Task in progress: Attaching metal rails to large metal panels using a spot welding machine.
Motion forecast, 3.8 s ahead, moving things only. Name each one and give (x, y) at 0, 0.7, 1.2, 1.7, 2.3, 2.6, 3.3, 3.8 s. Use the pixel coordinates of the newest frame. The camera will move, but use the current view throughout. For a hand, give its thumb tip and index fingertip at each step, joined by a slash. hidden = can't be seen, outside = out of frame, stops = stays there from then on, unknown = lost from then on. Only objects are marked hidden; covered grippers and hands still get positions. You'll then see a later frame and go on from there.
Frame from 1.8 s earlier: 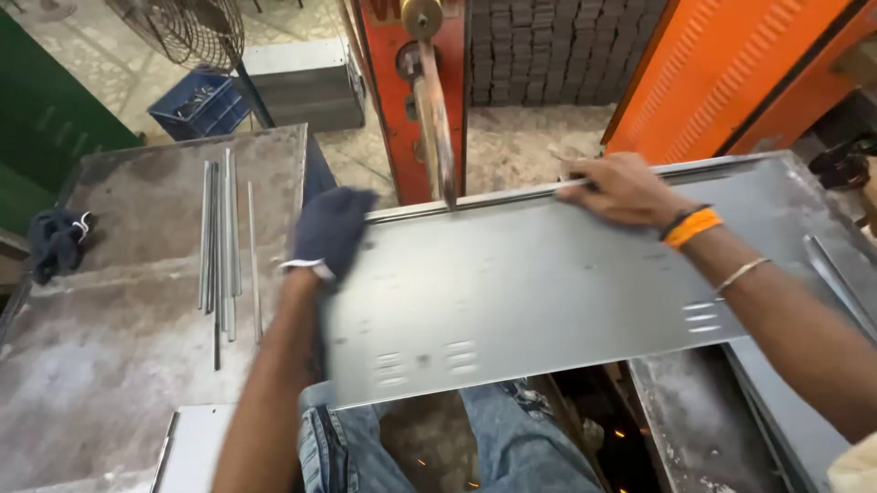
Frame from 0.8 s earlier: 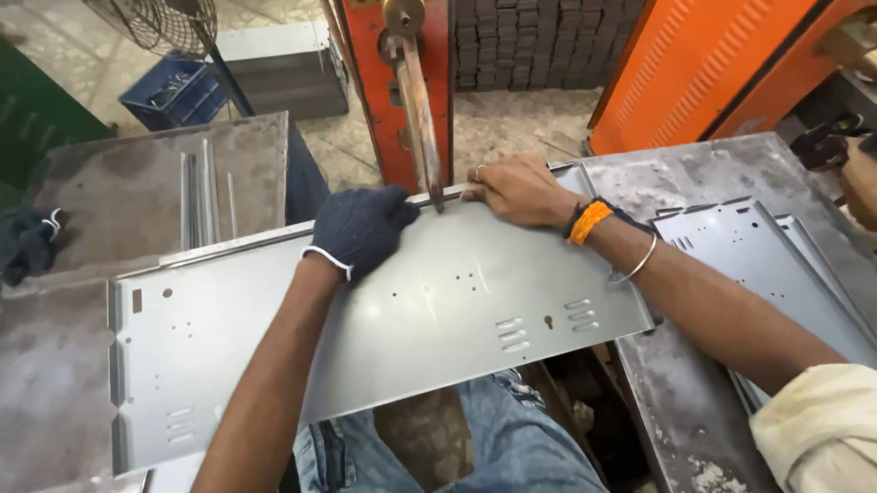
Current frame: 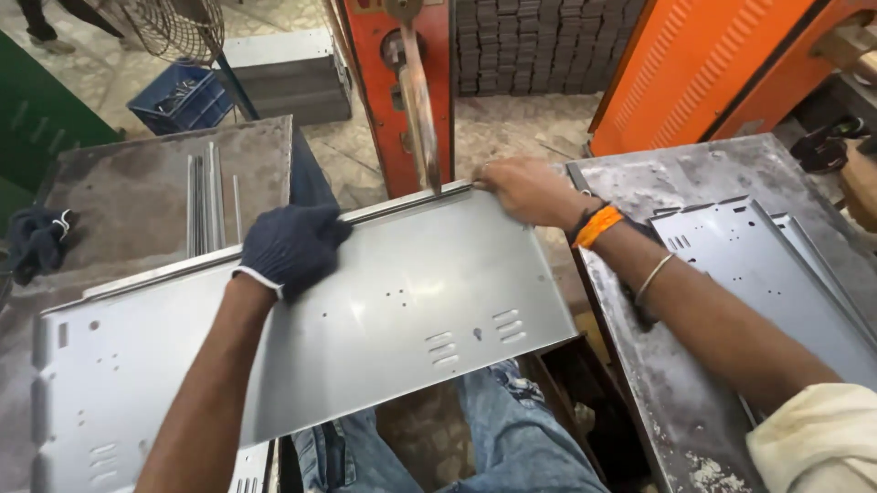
grey louvered metal panel: (315, 336) (294, 342) (395, 460) (434, 492) (476, 485) outside outside outside
long flat metal guide bar: (302, 233) (283, 240) (359, 388) (417, 422) (446, 421) (512, 328) (316, 408) (317, 393)
thin metal rail: (295, 245) (277, 250) (352, 398) (418, 430) (396, 444) outside outside hidden
left hand: (345, 228)/(336, 231) (352, 230)/(319, 243) (474, 364)/(430, 369) (468, 456)/(441, 422) (410, 474)/(407, 430) outside/(271, 476) outside/(161, 487) (286, 374)/(308, 369)
right hand: (495, 186)/(483, 183) (475, 190)/(466, 191) (520, 378)/(506, 326) (528, 433)/(508, 376) (514, 383)/(487, 372) (623, 318)/(631, 297) (376, 421)/(383, 399) (533, 377)/(529, 384)

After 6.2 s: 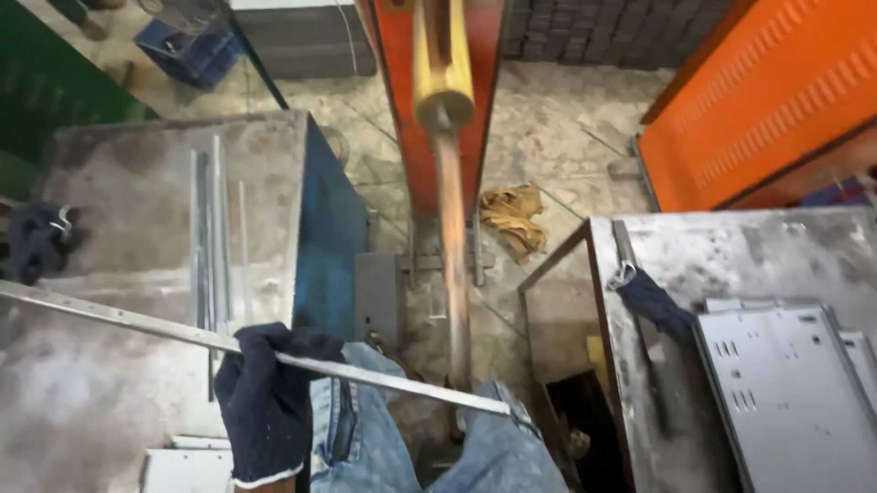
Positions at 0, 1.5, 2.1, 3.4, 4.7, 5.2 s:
grey louvered metal panel: (792, 404) (792, 404) outside (481, 326) hidden (492, 316)
long flat metal guide bar: (247, 348) (811, 452) outside (698, 320) hidden (484, 219)
thin metal rail: (245, 253) (245, 253) (245, 253) (245, 253) (261, 272) (248, 319)
left hand: (250, 339)/(283, 332) (725, 401)/(724, 399) (680, 411)/(697, 406) (437, 397)/(456, 366) (280, 361)/(266, 369) (218, 443)/(224, 423)
right hand: outside/(582, 477) (791, 453)/(820, 454) outside (757, 353)/(758, 338) unknown

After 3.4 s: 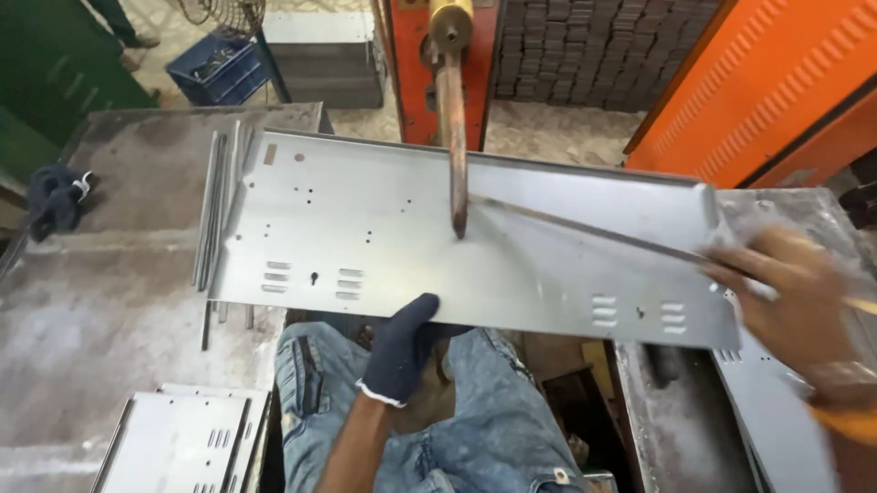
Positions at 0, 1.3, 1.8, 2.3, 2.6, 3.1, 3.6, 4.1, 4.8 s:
grey louvered metal panel: (473, 246) hidden (505, 268) (469, 268) (484, 262) (501, 265) (505, 262) (493, 262) (462, 324)
long flat metal guide bar: (658, 248) hidden (479, 168) (470, 161) (473, 163) (484, 164) (480, 167) (489, 163) (470, 212)
thin metal rail: (249, 312) (236, 244) (238, 292) (296, 240) (453, 185) (468, 168) (466, 172) (485, 169) (474, 218)
left hand: (432, 297)/(449, 282) (281, 320)/(267, 327) (214, 396)/(221, 377) (85, 335)/(126, 293) (309, 214)/(306, 203) (283, 183)/(289, 176) (279, 173)/(285, 153) (308, 184)/(312, 178) (282, 243)/(277, 237)

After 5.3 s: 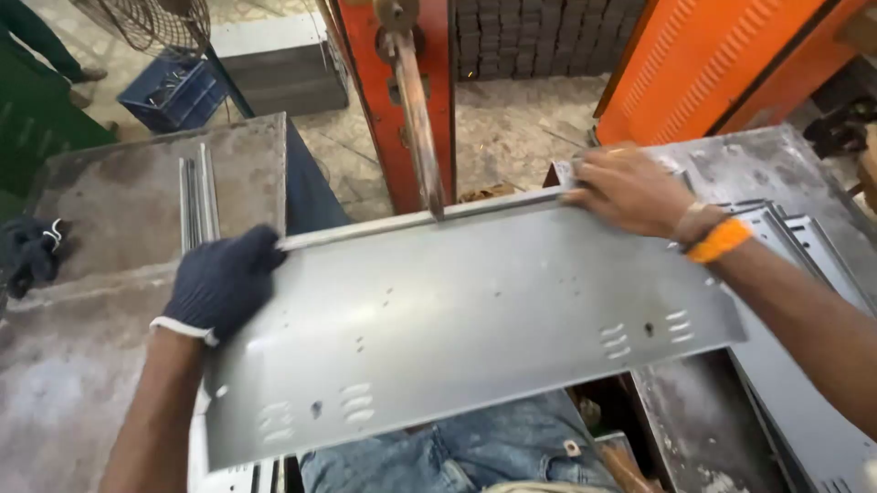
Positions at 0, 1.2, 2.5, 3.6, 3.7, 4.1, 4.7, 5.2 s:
grey louvered metal panel: (473, 315) (628, 275) (379, 325) (270, 374) (273, 372) (283, 391) (446, 463) (449, 460)
long flat metal guide bar: (459, 210) (593, 185) (366, 223) (260, 268) (262, 264) (273, 283) (373, 365) (413, 352)
thin metal rail: (459, 218) (594, 193) (366, 231) (253, 280) (255, 275) (266, 295) (379, 370) (413, 359)
left hand: (279, 261)/(273, 256) (400, 194)/(401, 187) (356, 240)/(350, 214) (330, 251)/(319, 251) (331, 252)/(319, 253) (340, 268)/(326, 270) (483, 348)/(467, 339) (442, 375)/(422, 350)
right hand: (563, 199)/(583, 192) (615, 191)/(635, 190) (478, 201)/(496, 202) (478, 205)/(472, 205) (476, 205)/(464, 204) (490, 216)/(475, 216) (523, 369)/(503, 316) (531, 344)/(522, 312)

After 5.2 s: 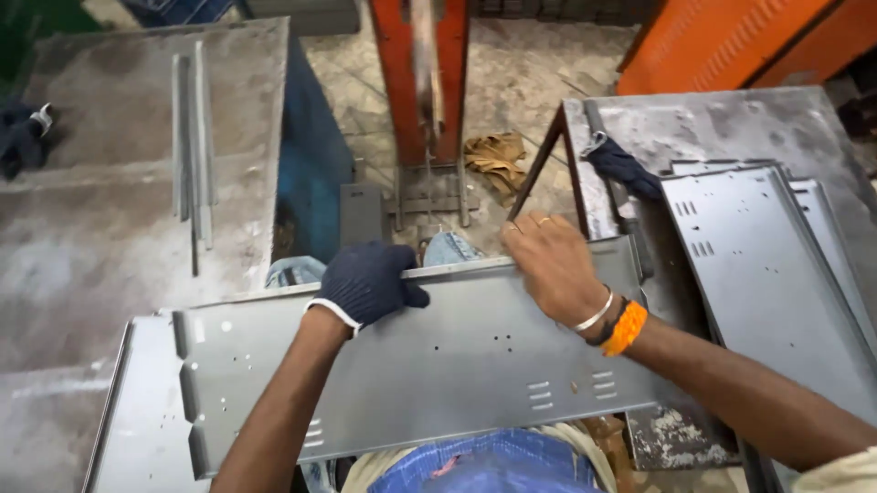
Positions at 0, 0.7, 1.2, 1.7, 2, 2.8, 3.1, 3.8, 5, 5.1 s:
grey louvered metal panel: (418, 359) outside (134, 377) stops
grey louvered metal panel: (767, 288) (767, 288) (767, 288) (767, 288) (767, 288) (522, 296) (420, 185) (402, 144) (400, 150) (386, 154)
long flat metal guide bar: (397, 275) (404, 270) (359, 326) (712, 336) (707, 345) (526, 299) (410, 269) (649, 157) (446, 64) (440, 71)
left hand: (425, 300)/(408, 275) outside (318, 320)/(335, 321) (616, 291)/(617, 284) (610, 304)/(612, 308) (534, 286)/(566, 291) (448, 284)/(473, 280) (387, 243)/(403, 221) (204, 245)/(194, 243) (203, 254)/(191, 257)
right hand: (518, 280)/(513, 247) (494, 293)/(501, 288) (437, 334)/(455, 332) (693, 324)/(702, 321) (705, 346)/(708, 342) (560, 389)/(576, 389) (445, 238)/(439, 231) (675, 175)/(710, 142) (484, 71)/(499, 79) (483, 74)/(496, 85)

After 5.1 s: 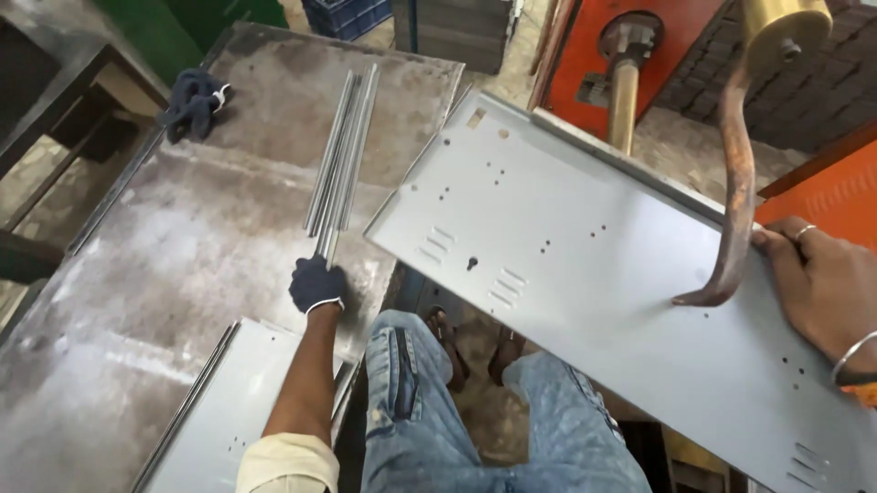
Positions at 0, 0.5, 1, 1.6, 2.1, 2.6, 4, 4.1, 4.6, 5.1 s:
grey louvered metal panel: (630, 288) (630, 305) (644, 313) (623, 304) (658, 315) (669, 313) (630, 305) (631, 317) (624, 384) (687, 370)
long flat metal guide bar: (699, 201) (686, 205) (709, 218) (680, 200) (737, 215) (707, 211) (687, 201) (688, 212) (684, 271) (756, 263)
thin metal rail: hidden (347, 159) (369, 204) (389, 222) (698, 227) (703, 222) (681, 211) (683, 222) (679, 279) (748, 274)
left hand: (337, 265)/(325, 264) (354, 228)/(340, 226) (357, 305)/(363, 309) (163, 263)/(195, 242) (521, 207)/(502, 203) (464, 168)/(477, 151) (475, 175)/(467, 170) (473, 185)/(466, 178) (461, 232)/(451, 226) (531, 227)/(523, 215)
right hand: (768, 232)/(767, 243) (770, 243)/(761, 250) (747, 232)/(745, 225) (714, 208)/(710, 196) (725, 236)/(715, 209) (733, 220)/(723, 201) (871, 248)/(875, 248) (876, 261)/outside outside (844, 306)/(857, 292)

